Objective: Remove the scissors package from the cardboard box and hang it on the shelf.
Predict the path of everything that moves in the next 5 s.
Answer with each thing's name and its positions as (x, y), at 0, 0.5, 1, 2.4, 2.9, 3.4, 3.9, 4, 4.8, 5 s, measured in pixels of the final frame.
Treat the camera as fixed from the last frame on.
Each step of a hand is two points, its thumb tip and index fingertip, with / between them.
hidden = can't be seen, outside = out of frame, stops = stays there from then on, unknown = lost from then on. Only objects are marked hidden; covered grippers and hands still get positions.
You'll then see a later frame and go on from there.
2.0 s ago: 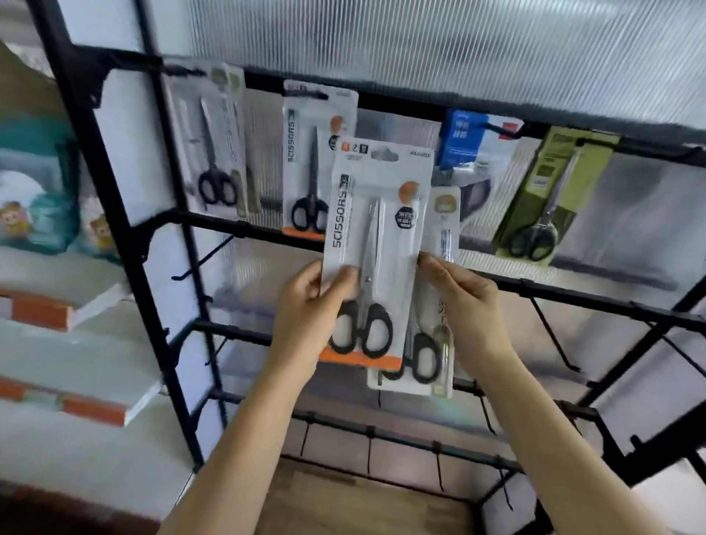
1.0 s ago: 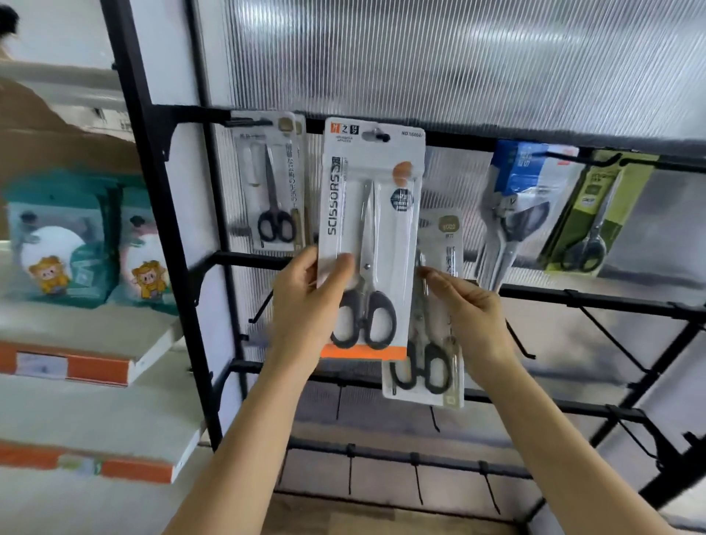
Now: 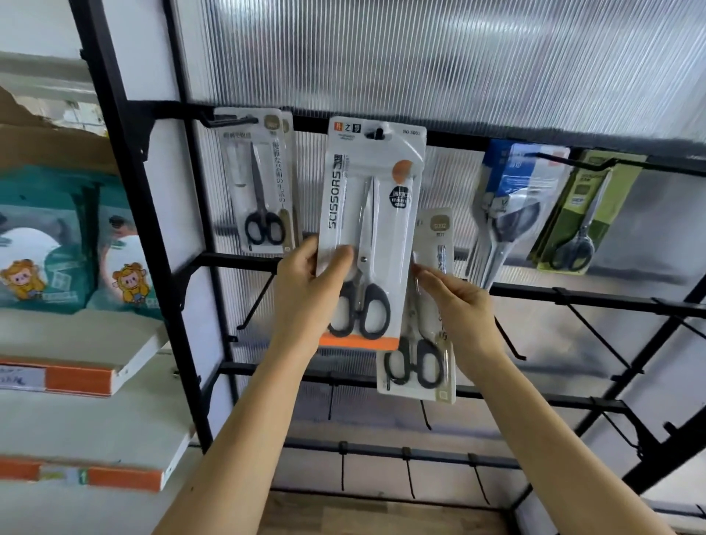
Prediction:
white and orange scissors package: (370, 234) (369, 251) (379, 240) (359, 193) (365, 196) stops
white and beige scissors package: (422, 307) (418, 285) (425, 288) (419, 270) (435, 242) (399, 240) (247, 211) (224, 200) (201, 210) (208, 213)
left hand: (348, 247)/(351, 262) (349, 251)/(350, 257) (356, 263)/(365, 251) (341, 191)/(331, 216) (415, 253)/(413, 248) (382, 258)/(390, 259) (240, 243)/(245, 248) (217, 233)/(217, 238) (189, 235)/(188, 262) (193, 233)/(192, 258)
right hand: (420, 275)/(411, 263) (414, 254)/(405, 242) (414, 260)/(404, 251) (420, 244)/(412, 227) (444, 236)/(438, 215) (422, 253)/(429, 213) (333, 264)/(323, 248) (316, 266)/(305, 253) (293, 268)/(279, 256) (294, 272)/(280, 260)

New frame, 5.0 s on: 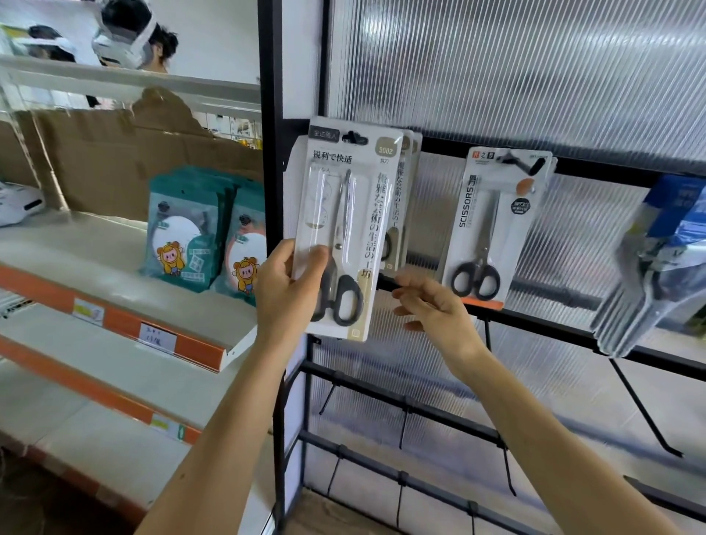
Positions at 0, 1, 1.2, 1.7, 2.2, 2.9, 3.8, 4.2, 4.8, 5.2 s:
white and beige scissors package: (345, 228) (368, 203) stops
left hand: (323, 244)/(316, 266) (542, 327)/(541, 316) outside outside outside outside outside outside unknown
right hand: (404, 294)/(393, 280) (573, 335)/(563, 317) outside outside outside outside outside unknown

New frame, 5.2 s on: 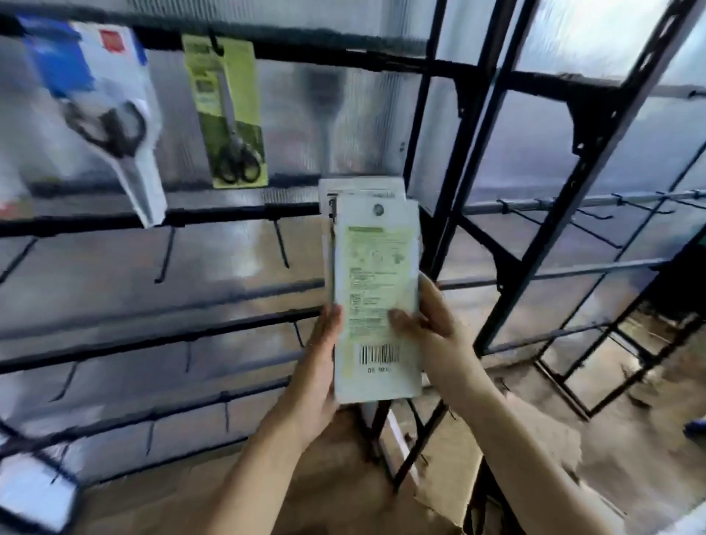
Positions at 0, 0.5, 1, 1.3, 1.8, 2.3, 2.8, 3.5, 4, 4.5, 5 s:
green scissors package: (377, 298) (108, 300) (169, 234) (171, 236) (141, 200) (242, 150) (239, 132) (245, 135) (221, 101) stops
white and beige scissors package: (331, 248) (47, 235) (74, 256) (94, 259) (44, 209) (138, 187) (153, 168) (133, 162) (137, 163) (244, 192) (245, 197)
left hand: (343, 303)/(373, 292) (55, 264)/(123, 265) (105, 267)/(83, 243) (158, 272)/(130, 251) (108, 234)/(72, 205) (134, 196)/(140, 187) (153, 177)/(152, 167) (136, 172)/(131, 157) (145, 183)/(138, 169) (262, 241)/(244, 182) (210, 228)/(221, 224)
right hand: (380, 312)/(390, 269) (72, 304)/(108, 269) (170, 232)/(157, 245) (171, 229)/(163, 214) (155, 191)/(149, 195) (257, 152)/(256, 152) (259, 131)/(266, 49) (257, 118)/(257, 62) (207, 132)/(209, 118) (274, 160)/(257, 177) (277, 171)/(311, 130)

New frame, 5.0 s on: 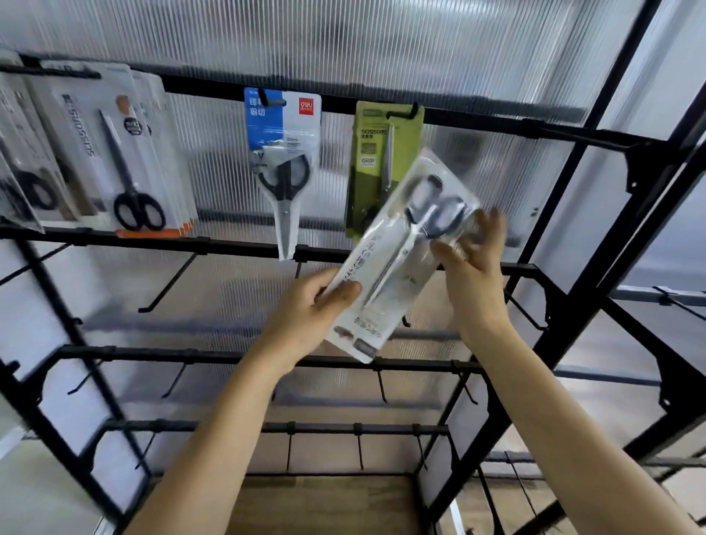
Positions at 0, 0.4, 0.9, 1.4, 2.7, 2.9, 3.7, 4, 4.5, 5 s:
white and beige scissors package: (399, 256) (334, 283) (74, 270) outside outside outside outside outside outside hidden
left hand: (366, 284)/(373, 280) (308, 182)/(299, 144) (57, 230)/outside outside outside outside outside outside (31, 177)/(56, 165) (489, 381)/(507, 373)
right hand: (436, 235)/(474, 197) (341, 271)/(348, 281) (109, 258)/(100, 257) outside (25, 233)/outside (25, 239)/outside (30, 237)/(1, 239) (37, 237)/(7, 239) (111, 215)/(96, 206) (514, 400)/(505, 386)

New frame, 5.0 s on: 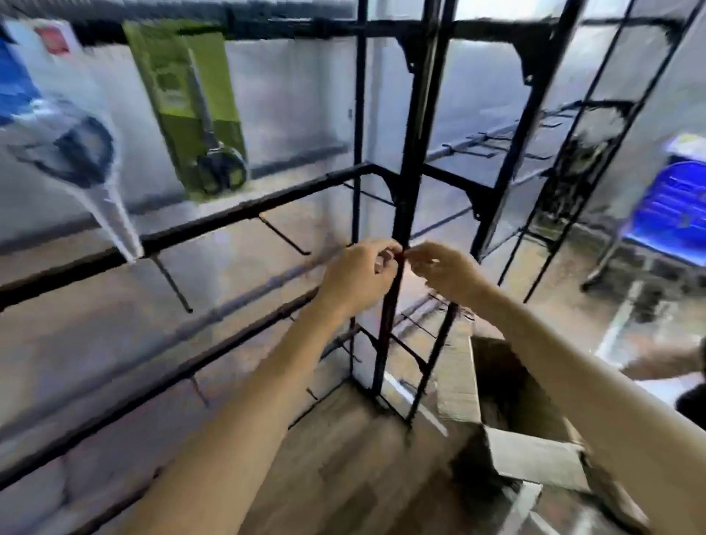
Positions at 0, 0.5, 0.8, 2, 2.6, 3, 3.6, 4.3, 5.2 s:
green scissors package: hidden hidden hidden (486, 426) (481, 439) (484, 430) (482, 440) (502, 388) (568, 238)
white and beige scissors package: hidden (498, 417) (498, 417) (498, 417) (494, 420) (500, 420) (499, 425) (514, 401) (589, 287)
left hand: (395, 256)/(402, 245) (516, 308)/(516, 309) (518, 320)/(518, 323) (482, 411)/(469, 407) (476, 425)/(461, 420) (481, 419)/(474, 416) (480, 427)/(464, 420) (502, 390)/(499, 388) (552, 250)/(551, 243)
right hand: (412, 261)/(401, 257) (571, 334)/(562, 334) (564, 340)/(557, 344) (504, 417)/(509, 414) (490, 436)/(503, 425) (499, 423)/(500, 428) (498, 429)/(499, 434) (516, 405)/(515, 408) (584, 274)/(576, 277)

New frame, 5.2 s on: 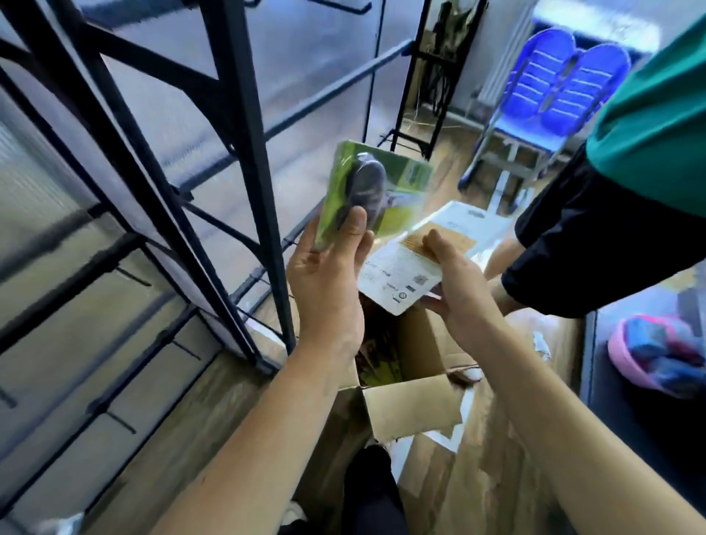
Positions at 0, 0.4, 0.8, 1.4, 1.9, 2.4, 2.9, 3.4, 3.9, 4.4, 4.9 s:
green scissors package: (373, 196) (335, 217) (227, 137) hidden hidden hidden hidden hidden hidden hidden hidden
white and beige scissors package: (432, 256) (460, 227) outside outside hidden hidden hidden hidden hidden hidden hidden
left hand: (360, 212)/(353, 203) (292, 252)/(275, 230) (220, 217)/(175, 189) unknown
right hand: (425, 233)/(414, 243) (402, 208)/(397, 224) (278, 126)/(295, 181) unknown

